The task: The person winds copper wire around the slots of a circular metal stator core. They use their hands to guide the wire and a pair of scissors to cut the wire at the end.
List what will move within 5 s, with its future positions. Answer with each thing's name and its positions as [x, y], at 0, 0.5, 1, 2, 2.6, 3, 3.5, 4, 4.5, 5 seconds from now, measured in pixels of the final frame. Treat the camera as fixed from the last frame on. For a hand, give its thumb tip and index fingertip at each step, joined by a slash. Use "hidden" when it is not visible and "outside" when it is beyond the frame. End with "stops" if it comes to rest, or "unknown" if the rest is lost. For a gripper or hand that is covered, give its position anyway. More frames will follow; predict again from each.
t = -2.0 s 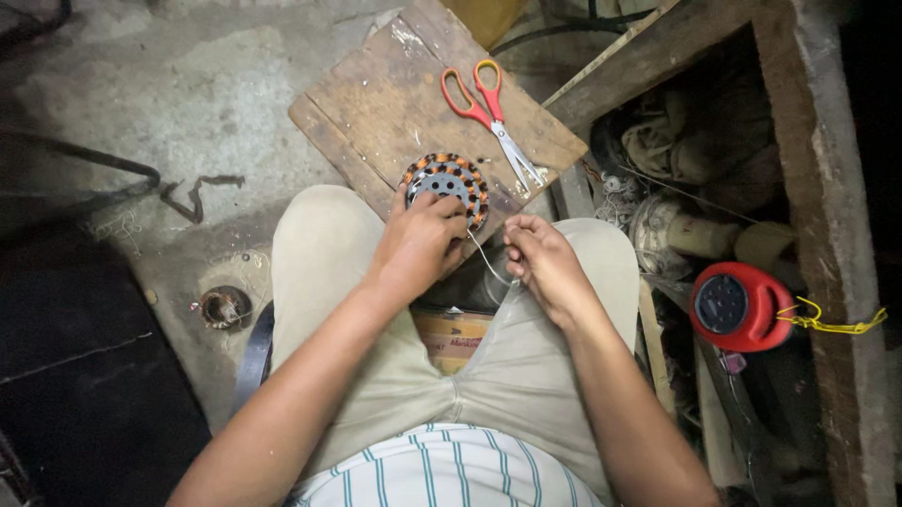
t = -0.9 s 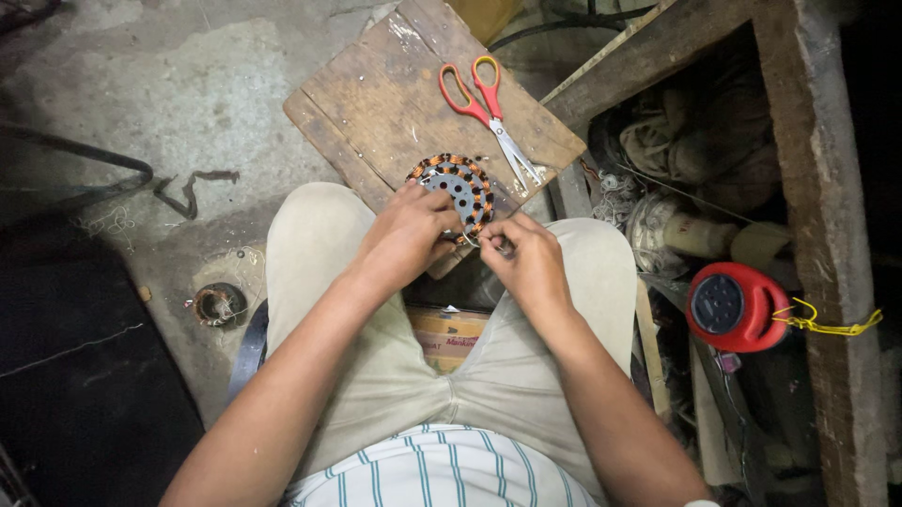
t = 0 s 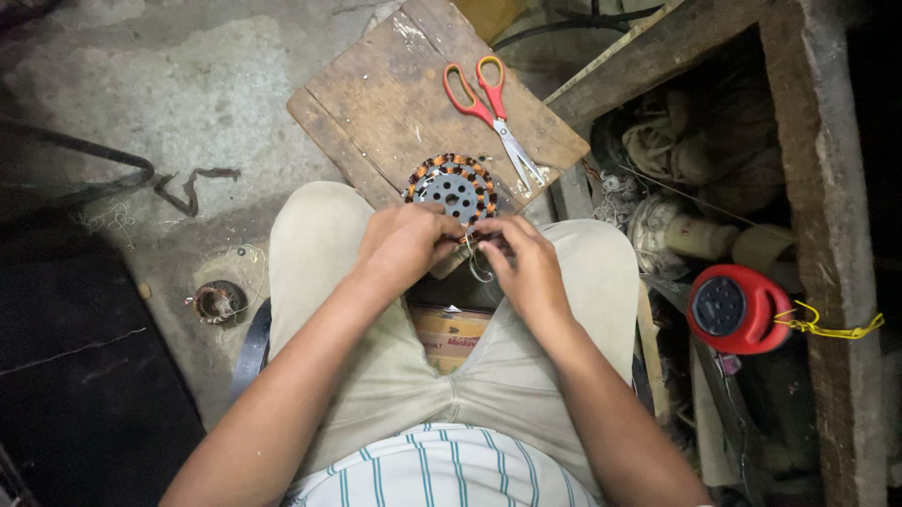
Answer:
white string: [474, 261] [474, 257] [475, 242] [492, 279] [468, 233] [473, 242] [471, 240] [467, 230] [471, 240] [471, 232]
left hand: [450, 248]/[459, 233] [450, 249]/[458, 238] [449, 246]/[457, 236] [454, 247]/[465, 223] [460, 252]/[455, 225] [447, 254]/[456, 232] [460, 232]/[453, 206] [466, 226]/[459, 222] [439, 195]/[433, 201] [451, 226]/[454, 215]
right hand: [481, 246]/[480, 225] [474, 213]/[476, 208] [487, 169]/[481, 172] [546, 281]/[537, 285] [489, 232]/[485, 234] [489, 234]/[479, 229] [480, 239]/[472, 222] [480, 240]/[472, 215] [472, 249]/[479, 244] [487, 236]/[490, 226]

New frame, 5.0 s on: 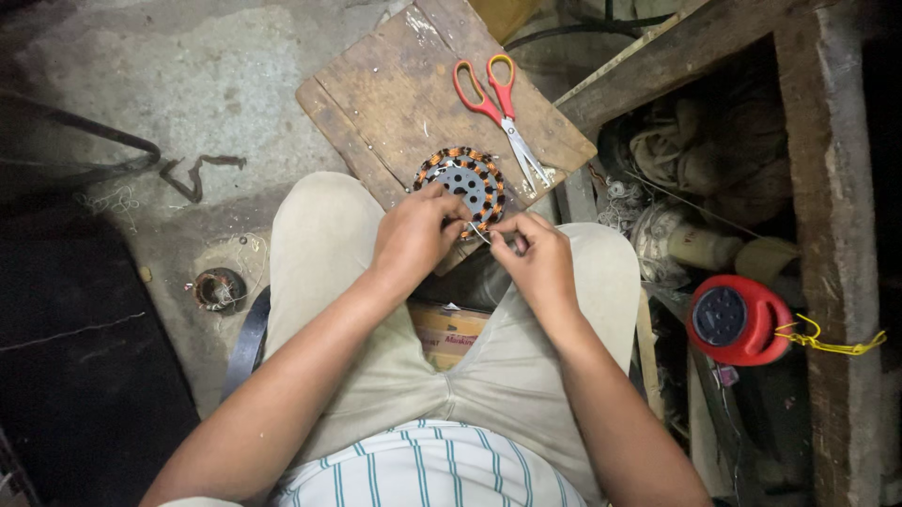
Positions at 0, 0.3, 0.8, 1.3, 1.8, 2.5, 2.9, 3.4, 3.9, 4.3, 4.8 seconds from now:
white string: [479, 234] [477, 232] [476, 229] [473, 232] [487, 241] [485, 242] [482, 211] [490, 275] [479, 244] stops
left hand: [460, 227]/[463, 216] [458, 228]/[463, 218] [459, 228]/[461, 219] [460, 234]/[463, 224] [460, 238]/[465, 227] [459, 239]/[465, 229] [461, 245]/[464, 238] [462, 245]/[469, 226] [468, 246]/[472, 233] [463, 246]/[465, 244] [463, 244]/[468, 236]
right hand: [494, 239]/[498, 230] [488, 241]/[492, 230] [482, 237]/[490, 231] [481, 230]/[487, 210] [487, 219]/[487, 209] [495, 171]/[491, 177] [550, 65]/[545, 99] [529, 274]/[532, 289] [518, 218]/[517, 212] [495, 234]/[498, 227] [489, 244]/[492, 232]

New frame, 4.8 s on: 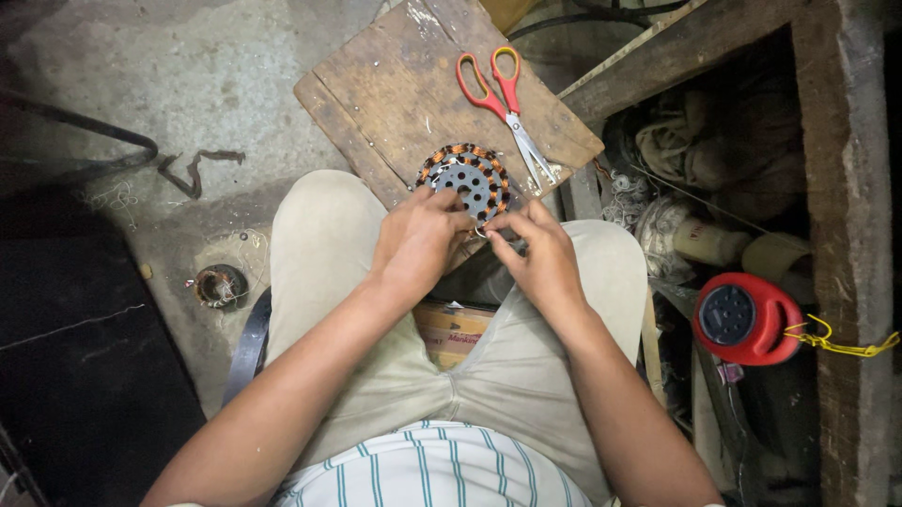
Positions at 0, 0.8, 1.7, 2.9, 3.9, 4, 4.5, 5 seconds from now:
white string: [479, 234] [476, 223] [474, 223] [462, 209] [499, 229] [497, 223] [498, 220] [492, 217]
left hand: [464, 239]/[469, 230] [459, 243]/[462, 208] [454, 220]/[468, 208] [415, 117]/[419, 118] [535, 148]/[540, 140] [508, 152]/[510, 150] [463, 223]/[464, 208] [460, 221]/[464, 207]
right hand: [491, 238]/[493, 226] [485, 224]/[491, 216] [476, 227]/[482, 223] [505, 224]/[490, 213] [538, 206]/[527, 202] [535, 208]/[527, 200] [534, 223]/[531, 226] [508, 241]/[518, 232]

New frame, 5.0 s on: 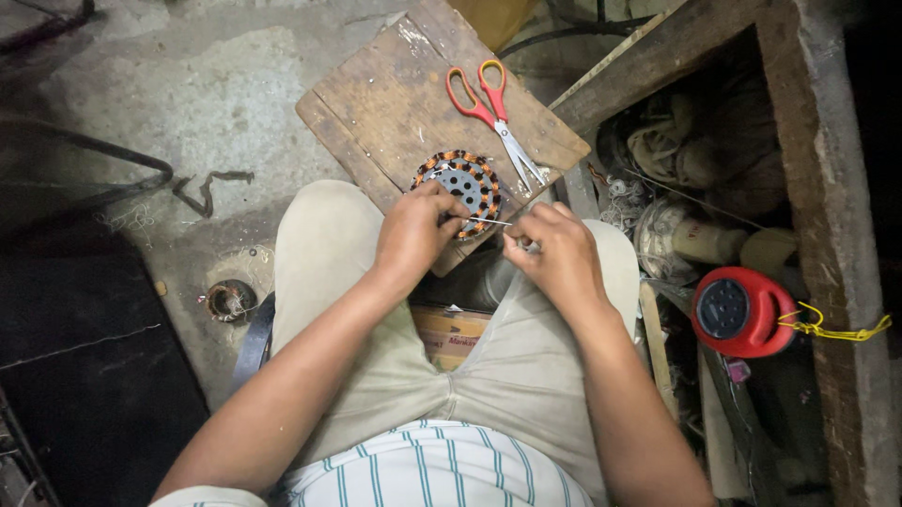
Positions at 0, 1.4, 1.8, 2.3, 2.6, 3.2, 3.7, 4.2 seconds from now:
white string: [489, 221] [483, 225] [481, 223] [477, 223] stops
right hand: [506, 244]/[515, 234] [494, 244]/[503, 242] [482, 247]/[489, 241] [485, 236]/[491, 232] [482, 236]/[487, 231] [481, 237]/[492, 236] [481, 230]/[494, 231] [475, 232]/[488, 233]

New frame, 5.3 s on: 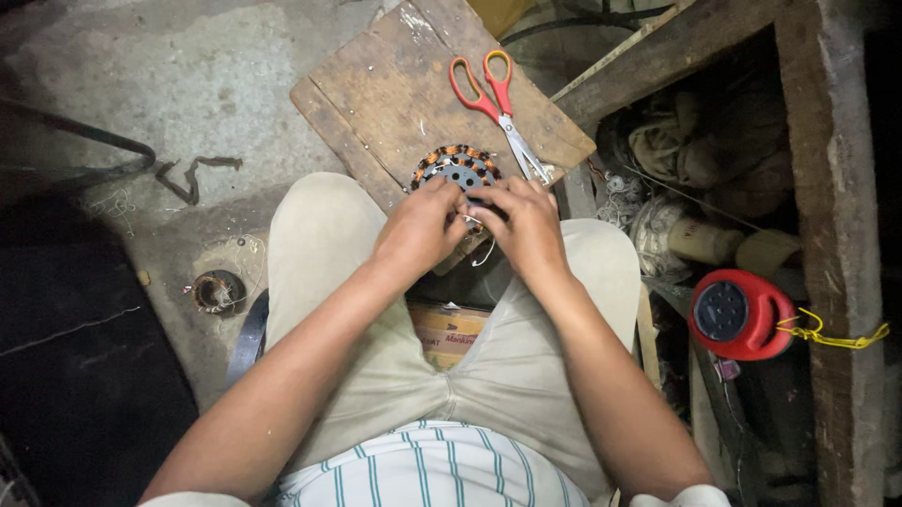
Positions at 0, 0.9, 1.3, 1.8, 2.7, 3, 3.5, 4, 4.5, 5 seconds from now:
white string: [482, 249] [483, 226] [478, 220] [511, 227] [500, 254] [494, 255] [484, 238] [488, 233] [491, 263] [481, 243]
left hand: [463, 217]/[457, 208] [463, 217]/[461, 207] [461, 220]/[458, 211] [462, 217]/[460, 207] [463, 257]/[465, 184] [459, 263]/[463, 214] [450, 245]/[466, 228] [489, 233]/[470, 254] [478, 218]/[465, 219] [463, 223]/[462, 216]
right hand: [476, 210]/[474, 193] [493, 162]/[490, 163] [533, 138]/[530, 137] [635, 198]/[628, 197] [514, 240]/[512, 241] [523, 251]/[523, 226] [497, 251]/[499, 243] [493, 249]/[497, 240] [497, 240]/[493, 238] [499, 241]/[508, 241]

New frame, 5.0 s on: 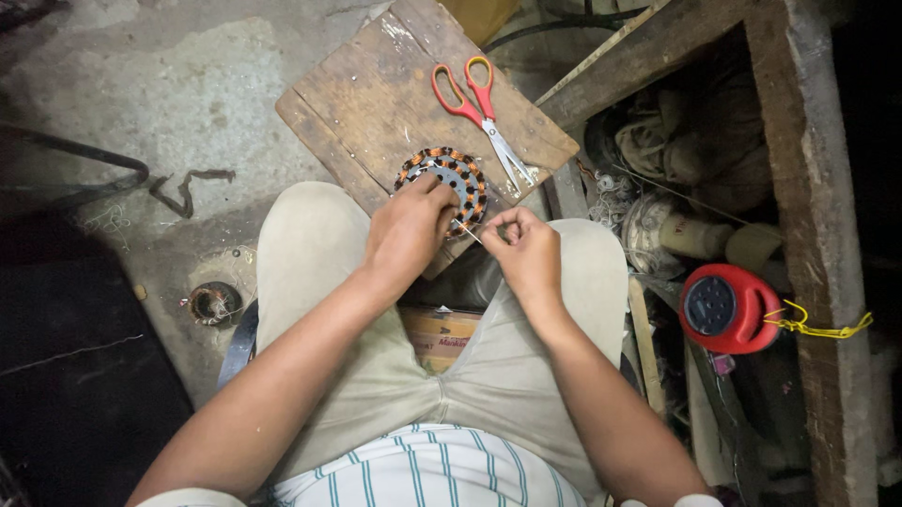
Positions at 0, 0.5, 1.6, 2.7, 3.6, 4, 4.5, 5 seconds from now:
right hand: [488, 231]/[496, 231] [486, 226]/[495, 226] [486, 220]/[493, 219] [474, 227]/[485, 231] [476, 223]/[477, 216] stops

